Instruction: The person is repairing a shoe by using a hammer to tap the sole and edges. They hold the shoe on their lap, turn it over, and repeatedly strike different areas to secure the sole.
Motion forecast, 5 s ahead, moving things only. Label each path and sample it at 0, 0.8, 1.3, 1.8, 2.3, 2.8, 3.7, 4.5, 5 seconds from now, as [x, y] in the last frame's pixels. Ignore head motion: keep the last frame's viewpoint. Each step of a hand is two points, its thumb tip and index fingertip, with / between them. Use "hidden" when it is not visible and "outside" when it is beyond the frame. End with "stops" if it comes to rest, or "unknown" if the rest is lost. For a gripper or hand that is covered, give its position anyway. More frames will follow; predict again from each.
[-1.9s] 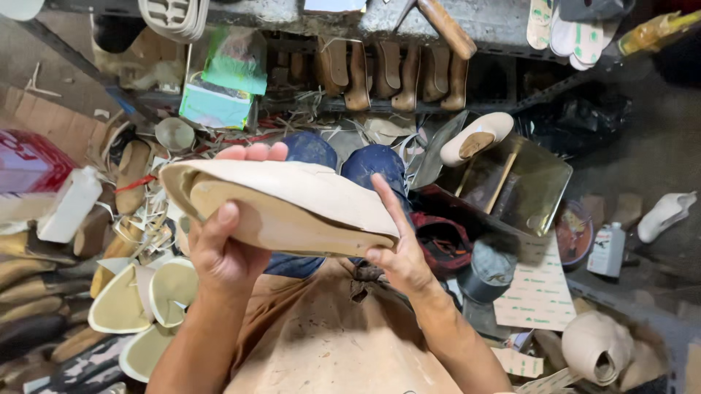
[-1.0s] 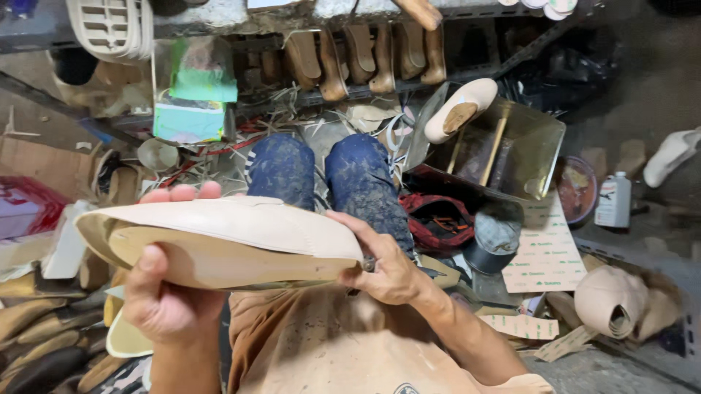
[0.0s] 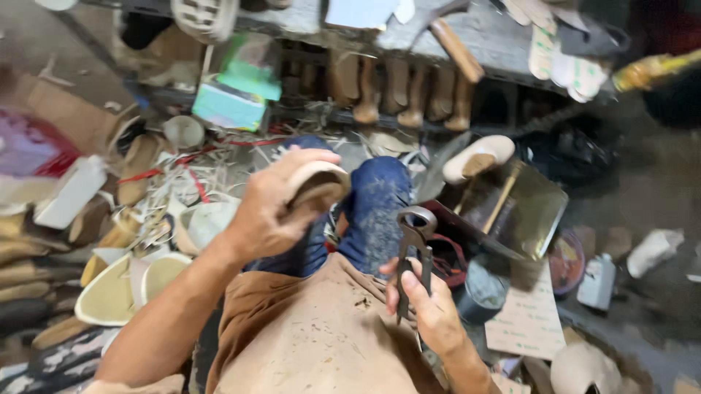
cream shoe upper on a last: [315, 188] [326, 231] [305, 203] [301, 194] [314, 200] [329, 216] [298, 169] [282, 167] [283, 156]
dark metal lasting pincers: [414, 257] [420, 311] [369, 256] [379, 247] [402, 287] [422, 286] [367, 221] [361, 223] [348, 203]
left hand: [331, 197]/[337, 164] [349, 271]/[374, 233] [325, 226]/[320, 164] [314, 219]/[319, 176] [329, 233]/[348, 191] [331, 250]/[367, 212] [314, 191]/[322, 149] [287, 188]/[305, 145] [295, 176]/[304, 133]
right hand: [406, 275]/[383, 272] [416, 343]/[395, 324] [361, 276]/[352, 286] [370, 279]/[359, 263] [399, 316]/[382, 287] [423, 322]/[402, 294] [361, 246]/[352, 229] [347, 237]/[343, 223] [341, 225]/[334, 207]

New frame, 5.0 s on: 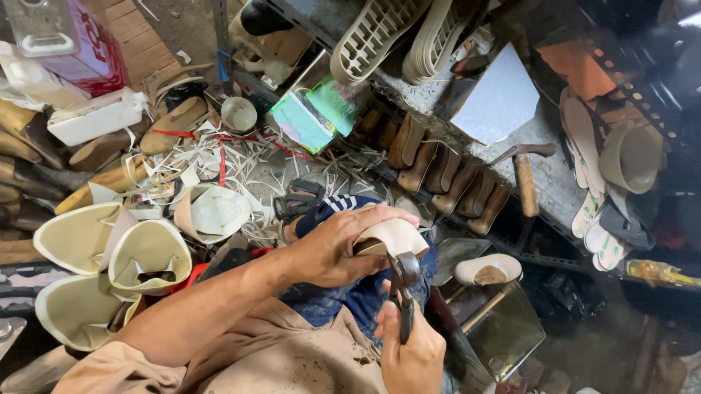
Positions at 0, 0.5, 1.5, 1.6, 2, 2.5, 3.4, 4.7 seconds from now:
cream shoe upper on a last: [386, 233] [380, 245] [382, 286] [377, 281] [384, 278] [389, 276] [376, 283] [371, 277]
dark metal lasting pincers: [403, 287] [402, 304] [388, 380] stops
wooden-handled cobbler's hammer: [525, 177] [525, 177] [520, 169] [522, 166] [507, 232] [469, 233] [461, 298] [396, 345]
left hand: [390, 258]/[414, 223] [396, 273]/[406, 227] [425, 253]/[421, 251] [413, 247]/[409, 246] [411, 261]/[411, 228] [417, 259]/[415, 222] [402, 262]/[414, 244] [395, 243]/[396, 239]
right hand: [393, 308]/[388, 283] [390, 323]/[377, 306] [509, 184]/[524, 177] [510, 175]/[532, 163] [487, 233]/[479, 258] [450, 240]/[463, 261] [449, 292]/[437, 285] [551, 147]/[548, 139]

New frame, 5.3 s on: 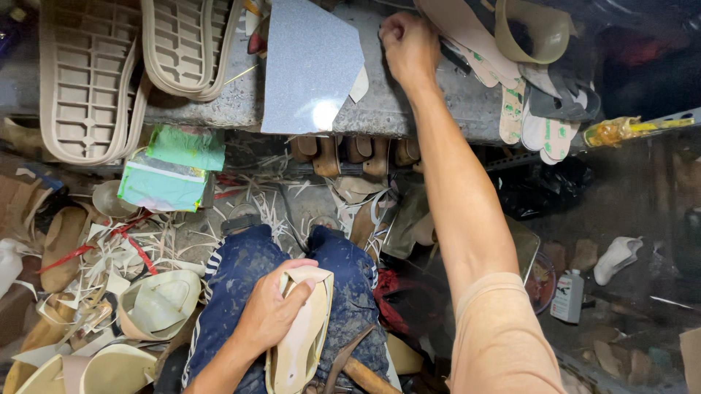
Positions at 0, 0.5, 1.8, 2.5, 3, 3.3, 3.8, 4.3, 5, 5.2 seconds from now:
cream shoe upper on a last: [300, 331] [300, 326] [309, 325] [313, 323] [311, 327] [310, 331] [314, 329] [313, 331] [306, 329] [306, 329]
left hand: [308, 283]/[316, 267] [309, 280]/[317, 265] [322, 274]/[333, 258] [324, 270]/[334, 255] [322, 276]/[331, 257] [324, 282]/[331, 262] [328, 277]/[332, 258] [324, 298]/[334, 264] [321, 305]/[334, 260] [320, 304]/[332, 260]
right hand: [394, 34]/[384, 33] [385, 19]/[376, 23] [335, 317]/[326, 313] [346, 298]/[331, 292] [333, 318]/[351, 273] [348, 309]/[356, 276] [348, 305]/[347, 305] [355, 292]/[351, 296] [332, 280]/[331, 285] [331, 279]/[331, 284]

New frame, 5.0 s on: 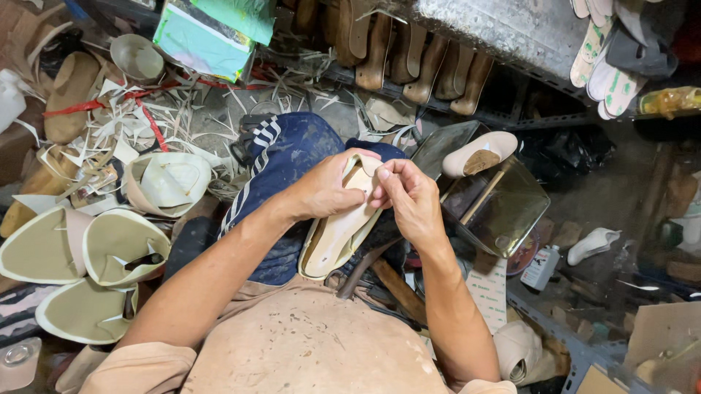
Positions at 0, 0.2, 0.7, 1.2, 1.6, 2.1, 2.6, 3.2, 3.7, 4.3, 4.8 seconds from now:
cream shoe upper on a last: [342, 216] [341, 216] [345, 218] [344, 218] [345, 216] [344, 217] [342, 216] [343, 215] [346, 215] [389, 211] [342, 189]
wooden-handled cobbler's hammer: [386, 276] [386, 276] [386, 276] [427, 261] [430, 214] [415, 167] [431, 217] [440, 244] [426, 212] [551, 32] [541, 88]
left hand: [364, 194]/[380, 158] [363, 194]/[379, 157] [360, 197]/[377, 161] [354, 193]/[378, 162] [360, 191]/[380, 158] [364, 192]/[381, 165] [360, 192]/[377, 161] [358, 190]/[378, 160] [363, 190]/[379, 157] [374, 237]/[418, 179] [355, 219]/[377, 171]
right hand: [383, 171]/[378, 177] [380, 171]/[377, 177] [419, 184]/[416, 183] [409, 262]/[406, 257] [414, 205]/[418, 189] [380, 170]/[398, 159] [417, 211]/[404, 206] [420, 225]/[401, 241] [404, 198]/[406, 184] [516, 51]/[544, 26] [385, 295]/[378, 287]

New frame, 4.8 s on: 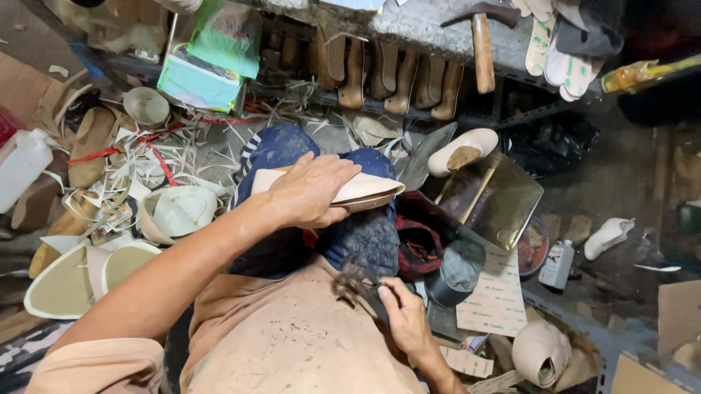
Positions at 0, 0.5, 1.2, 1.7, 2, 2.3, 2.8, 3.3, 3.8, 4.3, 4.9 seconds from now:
cream shoe upper on a last: [329, 189] [322, 204] [324, 209] [330, 184] [331, 183] [329, 189] [327, 192] [331, 193] [318, 191] [315, 183] [307, 180]
dark metal lasting pincers: [370, 295] [383, 262] [385, 262] [382, 217] [379, 213] [379, 230] [376, 230] [382, 211] [430, 231] [354, 237] [331, 241]
left hand: [343, 216]/[359, 170] [346, 230]/[359, 178] [348, 212]/[362, 189] [355, 200]/[367, 173] [359, 196]/[372, 171] [353, 212]/[375, 177] [370, 191]/[371, 186] [363, 198]/[362, 187] [380, 208]/[381, 191] [274, 217]/[269, 179] [285, 212]/[271, 173]
right hand: [383, 290]/[377, 284] [386, 288]/[376, 272] [389, 290]/[382, 285] [380, 238]/[370, 233] [377, 225]/[367, 220] [375, 243]/[372, 238] [371, 244]/[365, 258] [382, 235]/[392, 204] [407, 246]/[413, 230] [351, 258]/[340, 250] [333, 263]/[323, 248]

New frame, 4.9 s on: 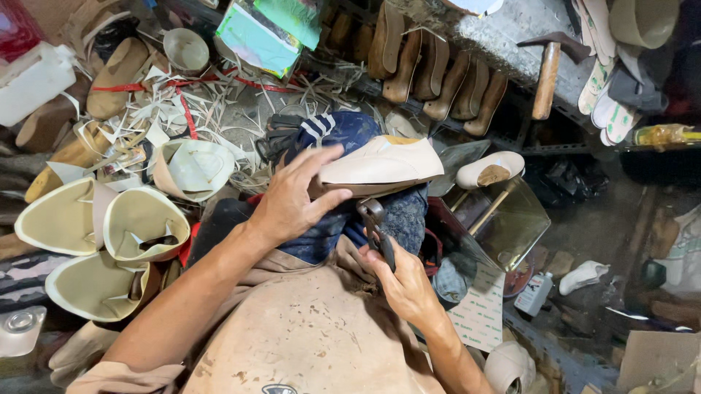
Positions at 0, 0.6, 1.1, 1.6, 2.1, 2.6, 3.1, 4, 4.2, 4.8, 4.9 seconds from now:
cream shoe upper on a last: [378, 166] [388, 192] [388, 167] [396, 164] [391, 168] [396, 176] [392, 167] [403, 158] [404, 158] [407, 153] [407, 152]
dark metal lasting pincers: [377, 230] [384, 256] [390, 217] [390, 212] [376, 254] [389, 237] [393, 211] [396, 197] [395, 196] [392, 214] [394, 212]
left hand: [349, 192]/[342, 150] [342, 215]/[363, 203] [358, 191]/[363, 166] [365, 189]/[377, 157] [353, 195]/[370, 162] [360, 204]/[377, 176] [360, 182]/[372, 158] [371, 166]/[379, 141] [371, 166]/[381, 139] [385, 183]/[370, 148] [385, 177]/[370, 147]
right hand: [374, 252]/[364, 235] [385, 284]/[390, 294] [393, 229]/[389, 229] [395, 221]/[388, 231] [381, 272]/[377, 260] [388, 257]/[379, 235] [392, 233]/[383, 220] [396, 204]/[387, 196] [395, 202]/[388, 193] [393, 222]/[388, 221] [394, 222]/[390, 221]

